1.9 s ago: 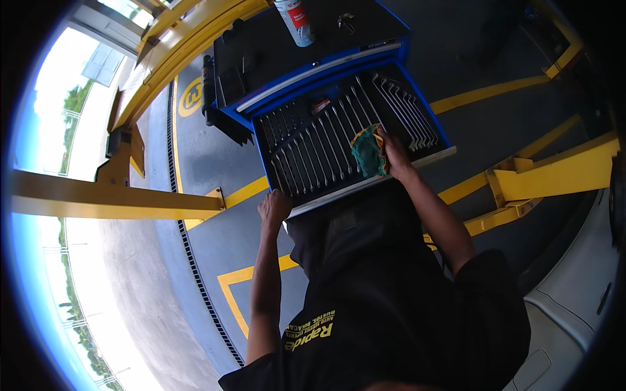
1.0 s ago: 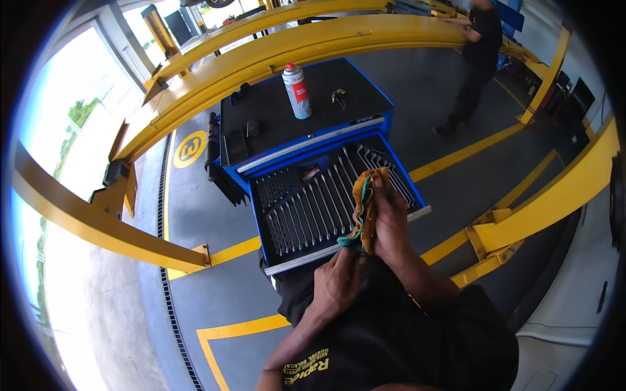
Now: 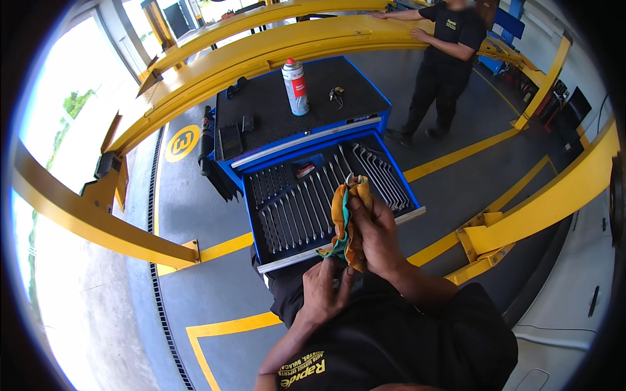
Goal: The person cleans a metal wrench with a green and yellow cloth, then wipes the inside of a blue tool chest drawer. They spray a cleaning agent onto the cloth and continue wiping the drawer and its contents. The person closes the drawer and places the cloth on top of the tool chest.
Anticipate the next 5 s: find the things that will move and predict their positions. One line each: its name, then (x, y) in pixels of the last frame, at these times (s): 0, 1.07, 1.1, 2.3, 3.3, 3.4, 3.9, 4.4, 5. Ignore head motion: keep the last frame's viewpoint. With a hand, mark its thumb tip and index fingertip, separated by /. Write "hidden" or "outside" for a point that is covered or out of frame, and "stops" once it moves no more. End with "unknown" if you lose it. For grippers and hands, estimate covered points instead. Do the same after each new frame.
green and yellow cloth: (346, 223) (341, 250) (342, 249) (343, 267) (358, 277) (356, 278) (273, 251) (270, 232) (279, 217)
silver open-end wrench: (351, 220) (335, 236) (335, 235) (349, 227) (359, 224) (351, 230) (273, 247) (262, 237) hidden
left hand: (353, 271)/(343, 268) (342, 269)/(345, 241) (341, 265)/(344, 239) (336, 252)/(347, 251) (345, 266)/(352, 261) (342, 268)/(350, 260) (249, 245)/(259, 231) (256, 235)/(262, 221) (267, 227)/(257, 208)
right hand: (357, 197)/(344, 196) (338, 229)/(333, 212) (337, 229)/(334, 213) (338, 203)/(321, 231) (350, 184)/(324, 213) (341, 200)/(317, 229) (311, 275)/(314, 256) (311, 266)/(311, 246) (313, 248)/(307, 222)

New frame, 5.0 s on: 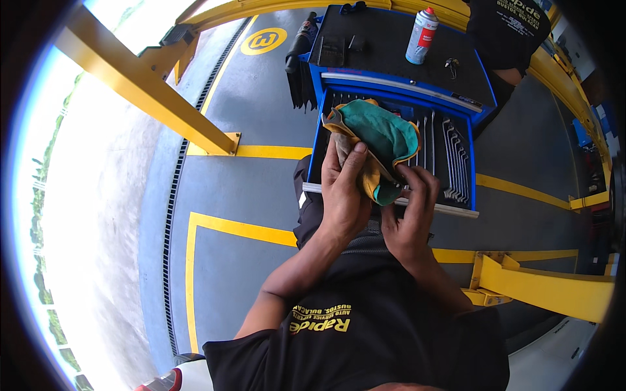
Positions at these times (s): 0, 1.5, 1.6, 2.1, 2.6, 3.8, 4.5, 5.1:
green and yellow cloth: (374, 142) (360, 148) (355, 157) (296, 178) (307, 197) (303, 206) (338, 155) (361, 131)
silver open-end wrench: hidden hidden hidden (351, 149) (325, 141) (329, 148) stops
silver open-end wrench: hidden hidden hidden (321, 138) (321, 138) (327, 137) (326, 134) (383, 105)
left hand: (358, 145)/(353, 122) (325, 145)/(345, 137) (325, 153)/(342, 146) (257, 179)/(280, 162) (267, 193)/(289, 176) (263, 202)/(285, 184) (305, 150)/(331, 140) (332, 128)/(353, 132)
right hand: (386, 192)/(400, 163) (363, 189)/(363, 186) (359, 194)/(359, 194) (352, 154)/(355, 157) (326, 158)/(329, 154) (335, 174)/(333, 160) (355, 191)/(361, 203) (367, 201)/(367, 209)

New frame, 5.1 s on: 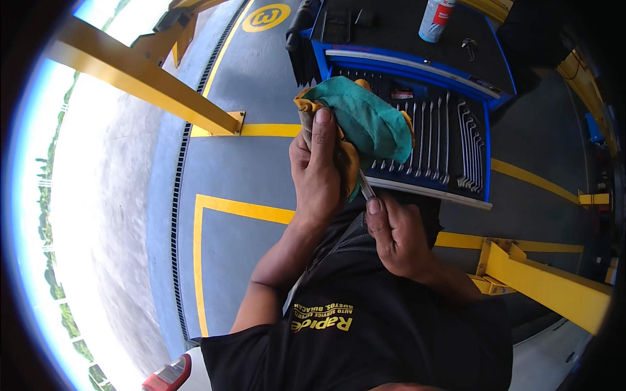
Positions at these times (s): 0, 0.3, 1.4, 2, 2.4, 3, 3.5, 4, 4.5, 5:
green and yellow cloth: (360, 122) (396, 151) (380, 188) (366, 183) (416, 187) (419, 159) (466, 164) (420, 169) (438, 178) (436, 177)
silver open-end wrench: (362, 180) (370, 135) (523, 191) (465, 212) (530, 200) (405, 175) (429, 198) (427, 148) (343, 131) (353, 128)
left hand: (325, 120)/(350, 123) (364, 145)/(382, 153) (373, 185)/(365, 154) (331, 172)/(332, 157) (375, 179)/(393, 173) (416, 188)/(413, 206) (428, 217)/(424, 232) (411, 188)/(405, 214) (329, 141)/(330, 153) (326, 145)/(326, 125)
right hand: (368, 202)/(368, 209) (381, 193)/(380, 202) (375, 226)/(377, 200) (375, 214)/(382, 194) (413, 195)/(406, 197) (443, 189)/(442, 163) (472, 153)/(459, 137) (448, 156)/(438, 143) (458, 162)/(445, 159) (446, 160)/(449, 162)

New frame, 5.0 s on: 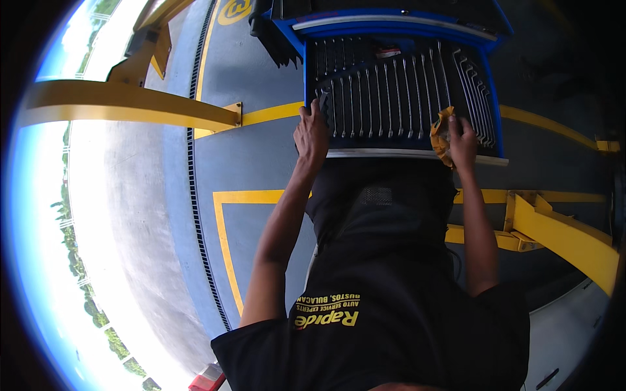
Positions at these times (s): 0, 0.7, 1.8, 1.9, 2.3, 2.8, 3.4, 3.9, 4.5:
green and yellow cloth: (442, 136) (437, 134) (461, 111) (463, 107) (470, 111) (426, 126) (478, 125) (419, 75) (475, 85)
blue drawer of wrenches: (399, 96) (399, 96) (404, 81) (415, 81) (414, 73) (408, 95) (398, 90) hidden hidden
blue drawer of sockets and ratchets: (396, 22) (396, 22) (393, 24) (399, 25) (402, 37) (403, 54) (403, 53) (398, 56) (398, 56)
left hand: (318, 122)/(312, 101) (327, 111)/(323, 95) (336, 52)/(332, 38) (331, 25)/(331, 20) (326, 33)/(329, 28) (322, 77)/(329, 77) (321, 83)/(327, 83) (329, 48)/(316, 38) (339, 54)/(324, 40)
right hand: (450, 116)/(454, 117) (445, 118)/(447, 119) (488, 104)/(472, 89) (492, 105)/(474, 89) (496, 107)/(482, 95) (438, 113)/(433, 108) (489, 119)/(487, 117) (411, 72)/(419, 72) (466, 79)/(474, 80)

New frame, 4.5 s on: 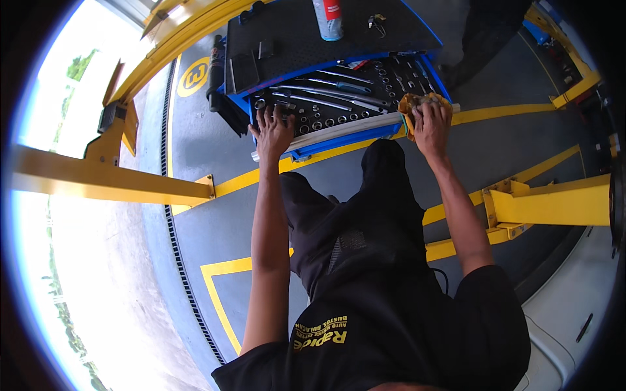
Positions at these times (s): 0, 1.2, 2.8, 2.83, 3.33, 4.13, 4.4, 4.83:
green and yellow cloth: (421, 111) (381, 125) (441, 119) (429, 121) (438, 115) (408, 124) (340, 136) (378, 132)
right hand: (411, 109)/(418, 107) (378, 131)/(376, 126) (439, 124)/(443, 118) (429, 125)/(433, 117) (429, 116)/(431, 110) (402, 125)/(406, 118) (333, 139)/(334, 131) (375, 134)/(379, 125)

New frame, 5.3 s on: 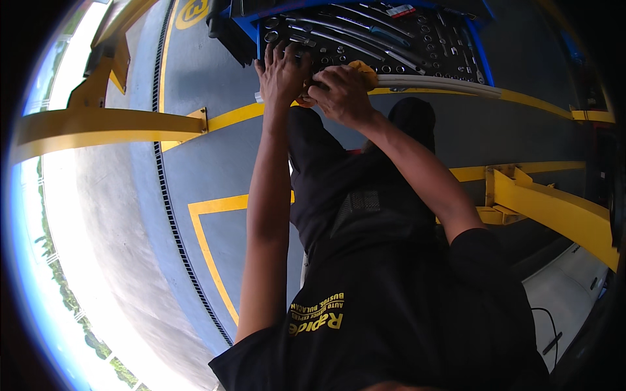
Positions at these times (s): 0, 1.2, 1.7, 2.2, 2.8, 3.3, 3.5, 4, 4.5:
green and yellow cloth: (344, 78) (404, 75) (406, 70) (409, 78) (341, 88) (474, 88) (420, 81) (494, 96) (482, 92)
right hand: (316, 97)/(317, 89) (379, 81)/(379, 69) (382, 79)/(376, 68) (394, 79)/(390, 64) (340, 93)/(339, 80) (475, 89)/(479, 81) (410, 85)/(412, 78) (490, 93)/(495, 90) (478, 92)/(485, 88)

